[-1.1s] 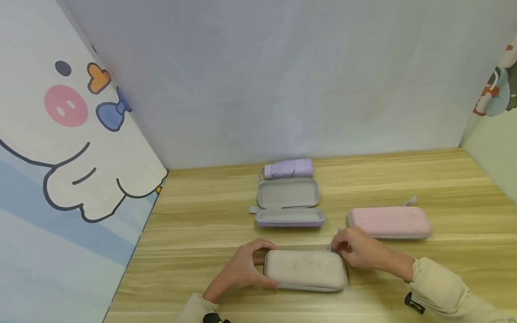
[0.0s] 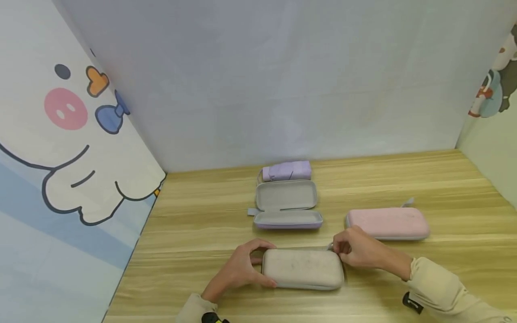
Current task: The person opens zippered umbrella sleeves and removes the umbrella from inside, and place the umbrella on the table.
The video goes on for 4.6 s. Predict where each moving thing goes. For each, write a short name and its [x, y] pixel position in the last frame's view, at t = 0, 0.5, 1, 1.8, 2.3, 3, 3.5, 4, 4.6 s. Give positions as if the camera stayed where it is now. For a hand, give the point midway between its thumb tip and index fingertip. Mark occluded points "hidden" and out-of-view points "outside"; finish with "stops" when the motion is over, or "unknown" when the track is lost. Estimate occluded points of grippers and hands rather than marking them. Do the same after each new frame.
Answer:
right hand: [332, 249] [326, 244] [328, 245] [331, 248] [333, 250] [336, 256] [339, 260] [339, 263] [339, 268]

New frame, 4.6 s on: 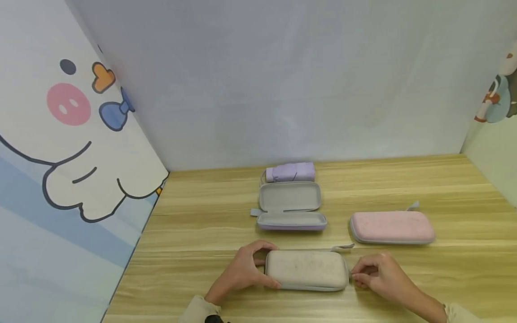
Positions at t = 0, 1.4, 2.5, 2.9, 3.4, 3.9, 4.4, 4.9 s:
right hand: [344, 270] [345, 280] [344, 284] [344, 287] [340, 291] [333, 291] [331, 292] [327, 293]

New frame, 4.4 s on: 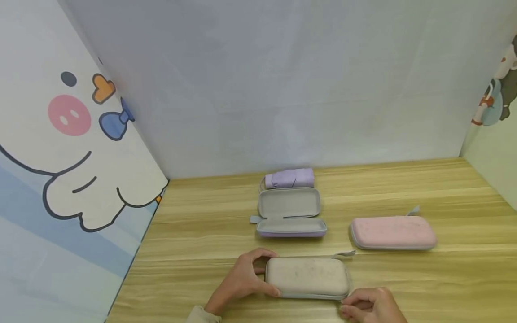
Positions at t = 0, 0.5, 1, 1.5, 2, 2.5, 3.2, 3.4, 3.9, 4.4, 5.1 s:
right hand: [332, 299] [329, 300] [326, 300] [324, 300] [321, 301] [317, 300] [311, 299] [310, 299] [303, 298] [302, 298] [295, 299]

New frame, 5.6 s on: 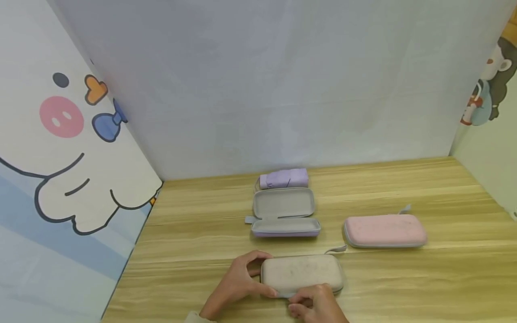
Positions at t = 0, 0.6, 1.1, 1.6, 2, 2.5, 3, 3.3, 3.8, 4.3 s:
left hand: [270, 267] [271, 268] [272, 272] [275, 275] [276, 277] [278, 281] [285, 268] [292, 253] [295, 261] [298, 262]
right hand: [283, 299] [277, 300] [276, 302] [277, 303] [278, 304] [279, 305] [281, 308] [282, 309] [282, 311] [284, 314]

